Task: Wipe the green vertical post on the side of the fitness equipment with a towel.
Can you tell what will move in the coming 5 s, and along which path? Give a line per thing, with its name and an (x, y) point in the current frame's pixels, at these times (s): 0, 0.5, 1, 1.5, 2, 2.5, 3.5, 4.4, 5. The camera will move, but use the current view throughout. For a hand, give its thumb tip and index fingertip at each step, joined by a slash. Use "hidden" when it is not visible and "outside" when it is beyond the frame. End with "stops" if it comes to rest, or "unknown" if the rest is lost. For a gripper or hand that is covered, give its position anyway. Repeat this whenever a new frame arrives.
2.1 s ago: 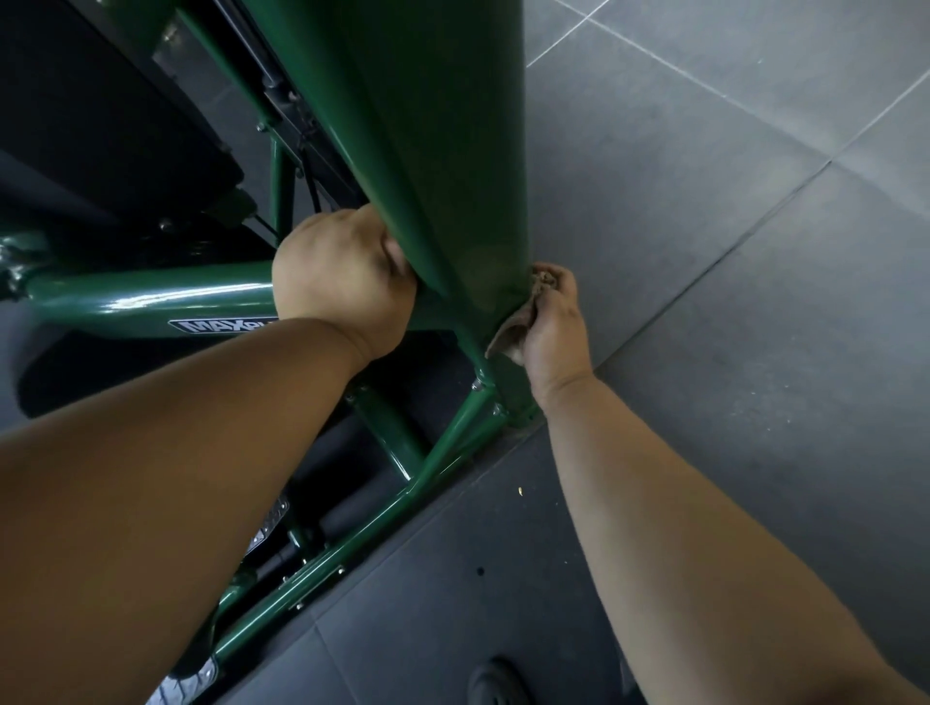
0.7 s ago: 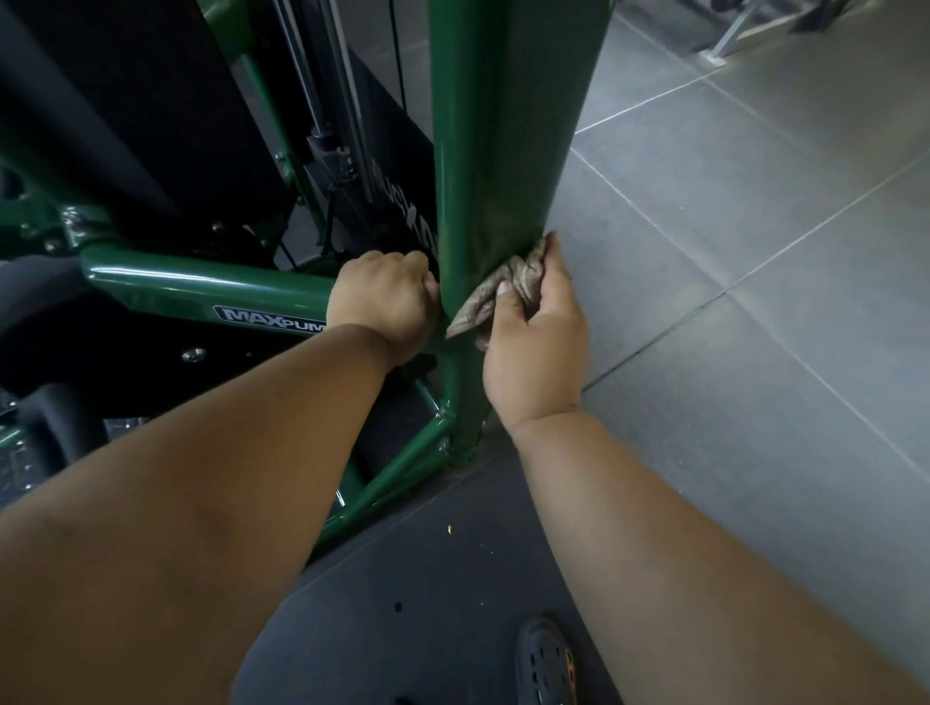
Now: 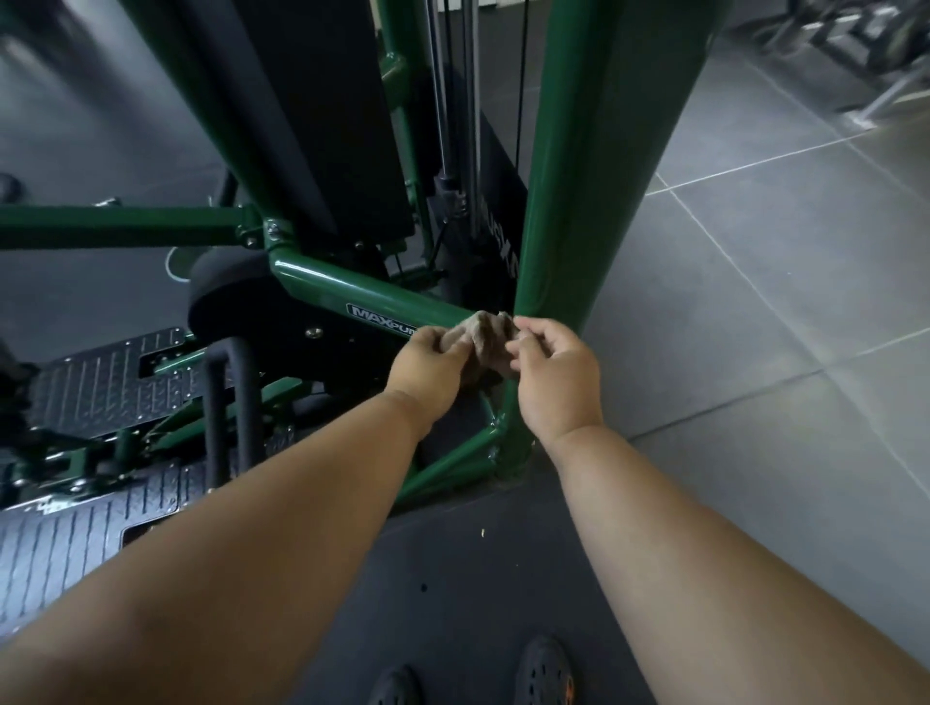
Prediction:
brown towel: (485, 342) (493, 305) (506, 328) (451, 305) (343, 265) (349, 267) (364, 272) (432, 294) (304, 269)
left hand: (467, 333)/(463, 342) (489, 319)/(478, 305) (505, 333)/(509, 315) (443, 299)/(453, 290) (336, 254)/(330, 267) (333, 263)/(352, 262) (345, 261)/(354, 270) (428, 313)/(435, 294) (299, 272)/(300, 259)
right hand: (523, 331)/(509, 323) (531, 307)/(538, 283) (505, 256)/(490, 247) (520, 286)/(541, 254) (524, 295)/(541, 257) (528, 293)/(545, 282) (516, 292)/(538, 290) (520, 291)/(535, 291) (518, 291)/(530, 285)

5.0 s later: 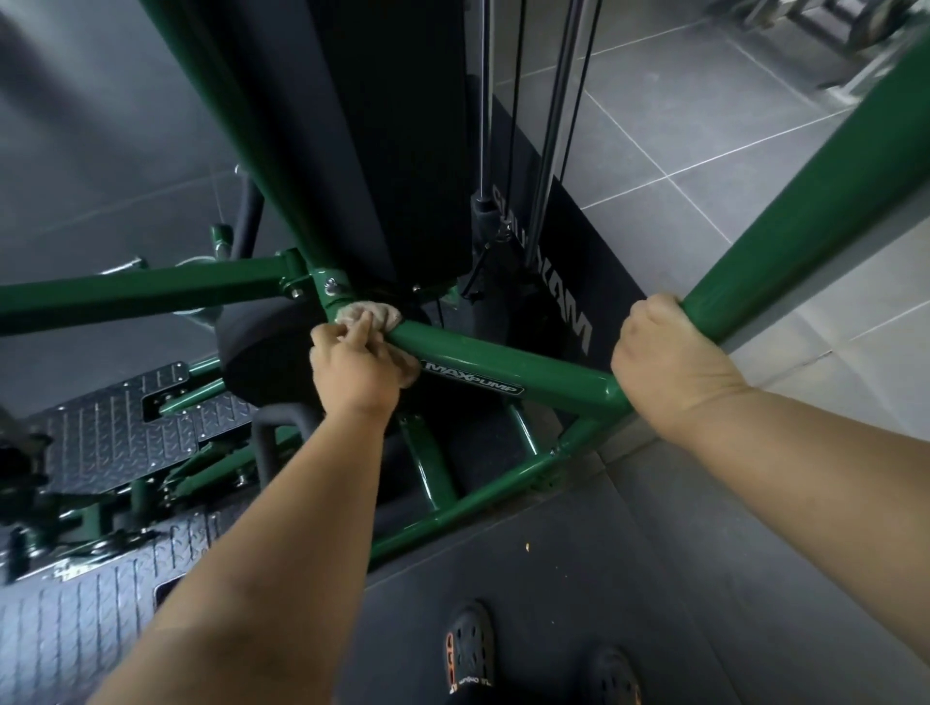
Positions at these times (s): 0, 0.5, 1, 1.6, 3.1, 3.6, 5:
brown towel: (375, 329) (361, 327) (380, 355) (399, 346) (505, 403) (390, 365) (492, 399)
left hand: (372, 333)/(368, 316) (358, 331)/(350, 316) (360, 344)/(361, 344) (385, 339)/(379, 338) (473, 387)/(488, 374) (356, 354)/(380, 334) (466, 389)/(481, 371)

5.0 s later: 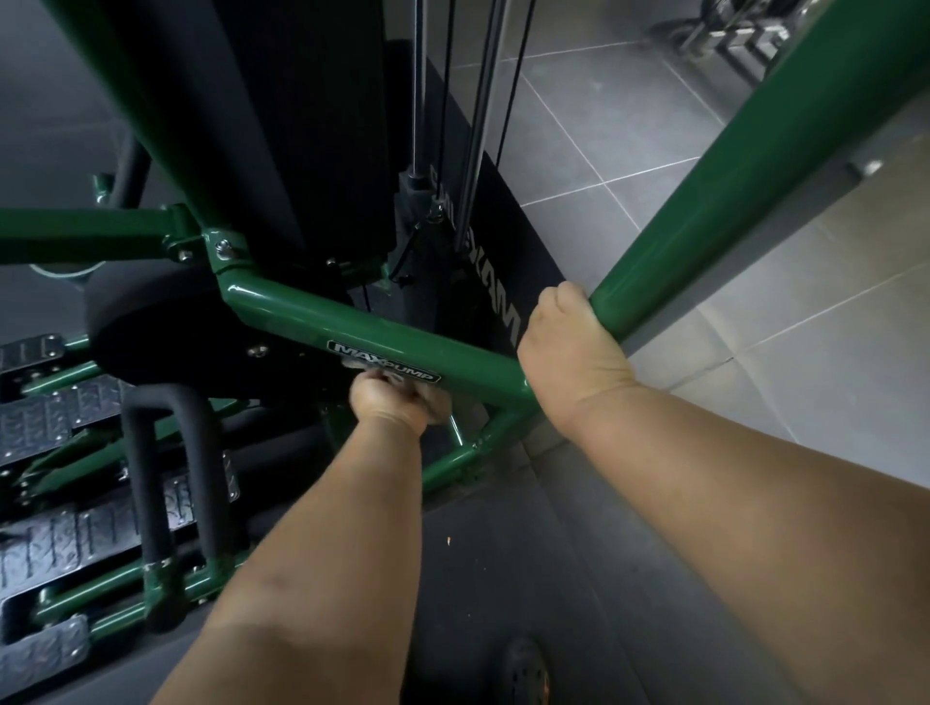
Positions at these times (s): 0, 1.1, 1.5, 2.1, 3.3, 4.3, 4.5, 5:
brown towel: (410, 387) (360, 331) (439, 322) (556, 283) (600, 354) (737, 312) (771, 280) (669, 359)
left hand: (381, 375)/(399, 357) (427, 337)/(425, 323) (509, 344)/(505, 362) (577, 291)/(600, 287) (604, 374)/(594, 318) (770, 238)/(692, 222) (802, 201)/(751, 218) (600, 338)/(580, 364)
right hand: (549, 355)/(562, 346) (546, 349)/(557, 336) (544, 367)/(542, 341) (647, 430)/(632, 401) (661, 379)/(677, 391) (773, 290)/(744, 333) (783, 362)/(777, 355) (737, 332)/(730, 327)

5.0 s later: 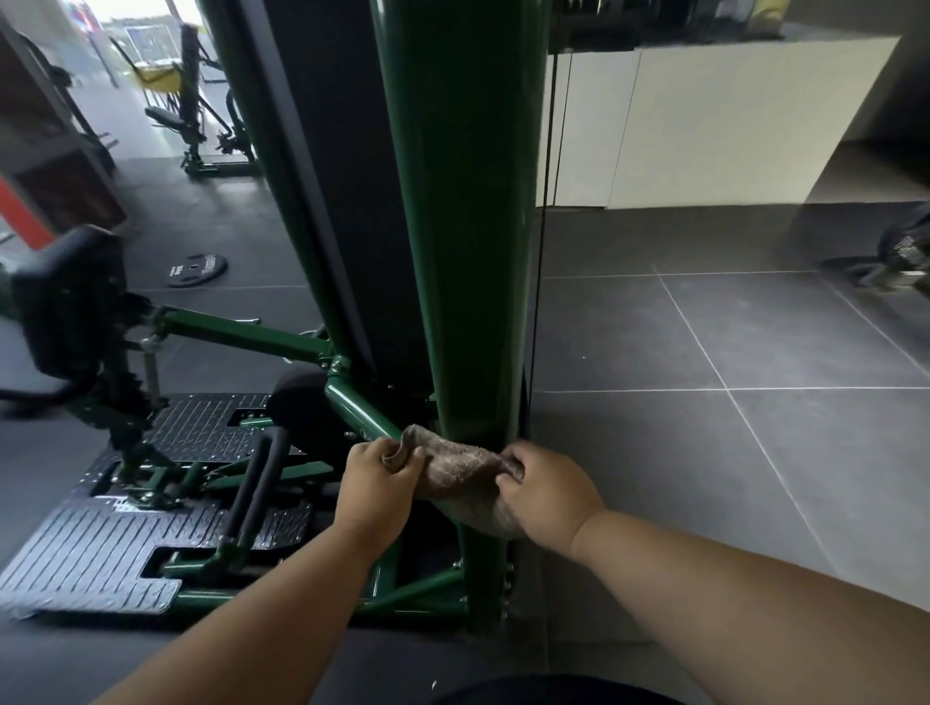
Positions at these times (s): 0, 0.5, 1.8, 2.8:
brown towel: (459, 474) (474, 477) (480, 378) (476, 331)
left hand: (422, 447)/(413, 460) (419, 455)/(423, 459) (475, 381)/(464, 326) (454, 288)/(461, 275)
right hand: (501, 471)/(499, 467) (532, 463)/(536, 464) (530, 330)/(507, 311) (540, 236)/(497, 241)

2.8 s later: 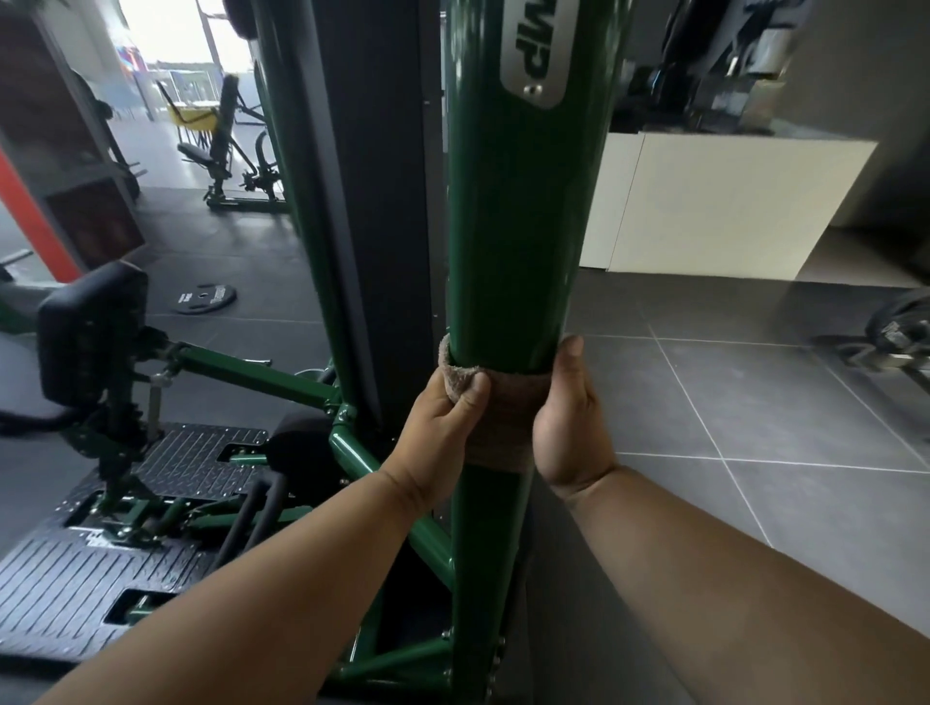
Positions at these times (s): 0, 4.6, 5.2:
brown towel: (498, 413) (514, 302) (516, 81)
left hand: (483, 373)/(486, 356) (495, 311)/(475, 263) (477, 238)/(473, 222)
right hand: (566, 334)/(522, 329) (523, 257)/(504, 248) (501, 20)/(540, 17)

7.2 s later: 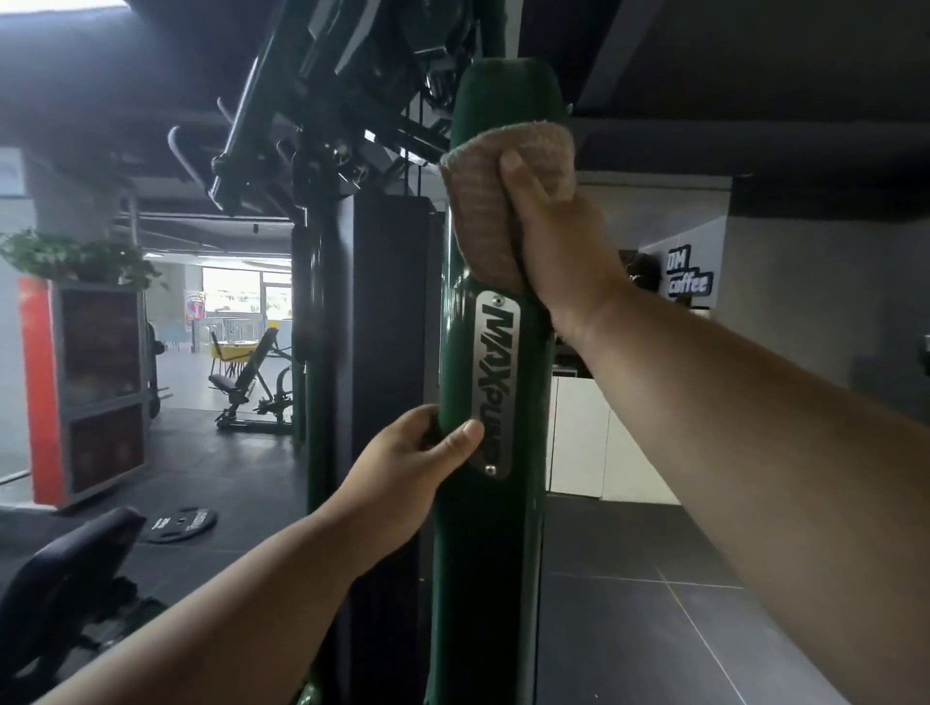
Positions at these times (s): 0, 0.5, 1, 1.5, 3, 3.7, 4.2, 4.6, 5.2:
brown towel: (497, 196) (501, 144) (502, 118) (501, 136) (470, 476) (484, 444) (484, 429) (491, 345) (484, 360)
left hand: (475, 422)/(478, 423) (476, 425)/(480, 423) (476, 425)/(477, 424) (477, 423)/(479, 420) (391, 502)/(403, 493) (517, 468)/(477, 443) (497, 436)/(484, 426) (506, 297)/(500, 303) (508, 296)/(510, 317)
right hand: (503, 153)/(493, 203) (513, 99)/(490, 161) (496, 94)/(491, 134) (490, 93)/(492, 135) (437, 547)/(505, 441) (522, 454)/(513, 392) (535, 421)/(582, 368) (536, 429)/(569, 379) (538, 426)/(520, 414)

